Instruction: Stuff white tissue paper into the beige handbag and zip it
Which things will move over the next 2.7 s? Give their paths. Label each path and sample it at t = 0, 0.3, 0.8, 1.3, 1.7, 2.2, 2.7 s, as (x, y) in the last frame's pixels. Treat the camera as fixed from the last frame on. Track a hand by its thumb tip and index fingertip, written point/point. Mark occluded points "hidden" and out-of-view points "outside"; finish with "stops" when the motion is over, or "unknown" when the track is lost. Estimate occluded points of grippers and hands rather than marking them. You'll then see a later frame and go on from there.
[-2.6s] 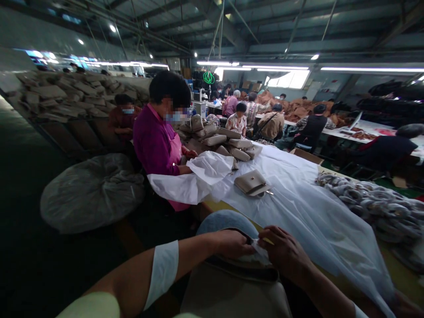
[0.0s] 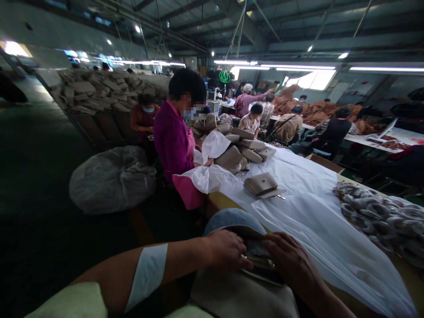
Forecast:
beige handbag: (246, 283) (242, 282) (243, 281) (244, 280) (242, 275) (239, 271) (247, 265)
left hand: (251, 271)/(240, 257) (240, 271)/(238, 248) (238, 267)/(227, 248) (246, 264)/(234, 248) (228, 244)/(218, 239) (214, 243)/(224, 227) (220, 234)/(223, 229)
right hand: (267, 250)/(260, 249) (255, 267)/(250, 258) (261, 262)/(255, 258) (266, 258)/(265, 258) (269, 260)/(268, 262) (259, 249)/(252, 241) (279, 286)/(265, 240)

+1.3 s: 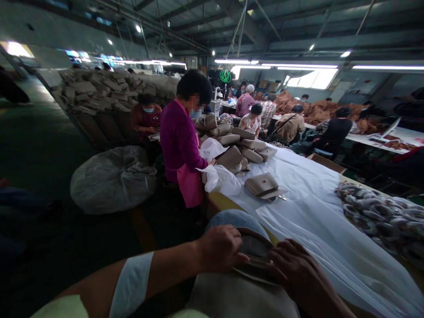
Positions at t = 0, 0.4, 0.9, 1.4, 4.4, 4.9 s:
beige handbag: (245, 284) (243, 279) (240, 274) (248, 268) hidden (260, 253)
white tissue paper sheet: (250, 247) (244, 244) (240, 241) hidden hidden hidden
white tissue paper sheet: hidden hidden hidden hidden (299, 172) (270, 187)
left hand: (247, 267)/(234, 251) (228, 247)/(219, 242) (214, 246)/(224, 230) (221, 237)/(223, 231) unknown
right hand: (267, 261)/(266, 261) (270, 263)/(269, 265) (260, 251)/(253, 244) (281, 289)/(266, 243) (291, 228)/(288, 216) (267, 250)/(269, 245)

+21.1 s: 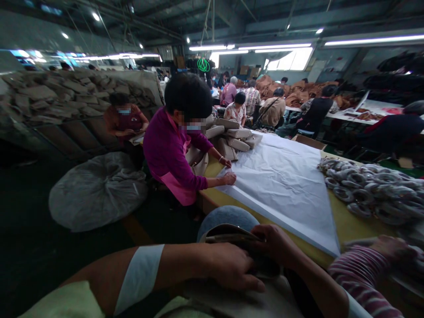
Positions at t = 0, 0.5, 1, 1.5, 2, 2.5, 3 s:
beige handbag: (240, 283) (240, 280) (239, 276) (241, 275) (245, 258) (244, 248) (238, 260)
left hand: (267, 293)/(255, 274) (228, 261)/(216, 258) (224, 274)/(209, 258) (237, 249)/(235, 241) (235, 241)/(237, 244) (230, 248)/(231, 242) (223, 240)/(223, 243)
right hand: (252, 243)/(252, 244) (254, 244)/(252, 245) (251, 243)/(248, 243) (248, 232)/(255, 245) (246, 222)/(244, 225) (241, 224)/(243, 230) (277, 239)/(269, 239)

